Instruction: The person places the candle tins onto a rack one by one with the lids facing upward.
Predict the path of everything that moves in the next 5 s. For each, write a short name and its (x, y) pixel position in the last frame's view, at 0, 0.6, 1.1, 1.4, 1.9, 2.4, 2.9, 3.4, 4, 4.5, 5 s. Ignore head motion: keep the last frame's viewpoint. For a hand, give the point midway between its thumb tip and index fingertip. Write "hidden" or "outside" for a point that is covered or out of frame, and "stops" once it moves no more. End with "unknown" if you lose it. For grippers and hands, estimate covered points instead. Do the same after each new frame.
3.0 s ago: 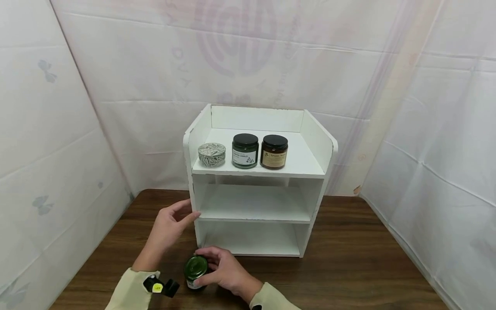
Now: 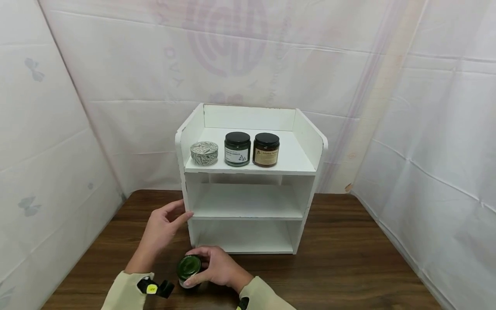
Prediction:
green glass candle jar with black lid and white label: (190, 271) (190, 271) (190, 271) (190, 271) (190, 272) (190, 273) (190, 278) (192, 280) (197, 283) (200, 283) (203, 279)
right hand: (178, 271) (179, 270) (178, 270) (179, 270) (178, 271) (178, 273) (178, 277) (181, 281) (186, 283) (189, 283) (195, 279)

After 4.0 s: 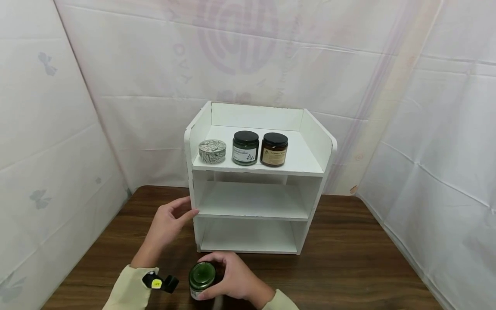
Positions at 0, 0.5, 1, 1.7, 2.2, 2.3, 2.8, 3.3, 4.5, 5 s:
green glass candle jar with black lid and white label: (202, 280) (205, 280) (208, 276) (210, 270) (212, 273) (212, 273) (214, 271) (214, 274) (223, 263) (223, 261)
right hand: (192, 280) (194, 279) (201, 276) (205, 267) (205, 270) (205, 270) (207, 270) (208, 273) (214, 263) (215, 261)

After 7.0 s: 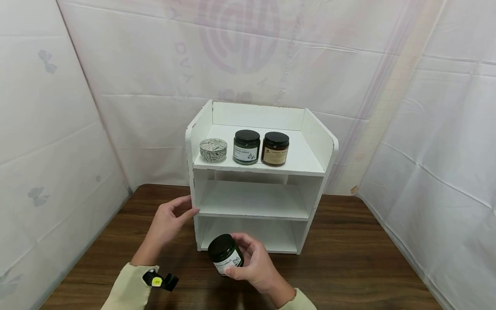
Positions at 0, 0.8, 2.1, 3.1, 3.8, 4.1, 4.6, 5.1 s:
green glass candle jar with black lid and white label: (226, 254) (227, 253) (232, 249) (236, 244) (240, 237) (244, 233) (249, 229) (259, 221)
right hand: (217, 255) (219, 254) (224, 251) (228, 246) (233, 238) (236, 233) (242, 228) (251, 221)

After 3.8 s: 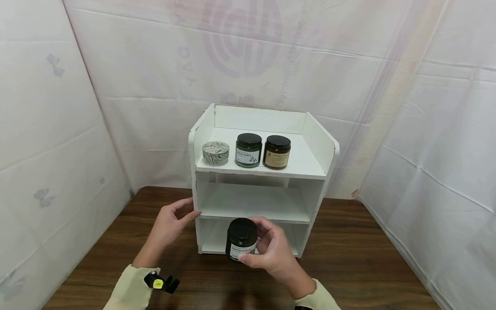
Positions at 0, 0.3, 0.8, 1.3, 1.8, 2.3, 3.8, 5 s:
green glass candle jar with black lid and white label: (242, 239) (245, 235) (250, 231) (261, 223) (269, 217) (277, 209) (302, 186) (305, 167)
right hand: (234, 240) (238, 235) (244, 230) (253, 223) (261, 217) (271, 208) (296, 186) (299, 168)

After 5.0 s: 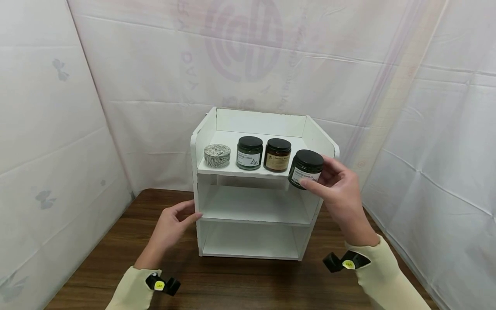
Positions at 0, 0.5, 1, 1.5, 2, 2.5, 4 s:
green glass candle jar with black lid and white label: (305, 170) (304, 168) (304, 164) (304, 162) (305, 162) (305, 159) (304, 157)
right hand: (300, 170) (298, 166) (298, 162) (300, 160) stops

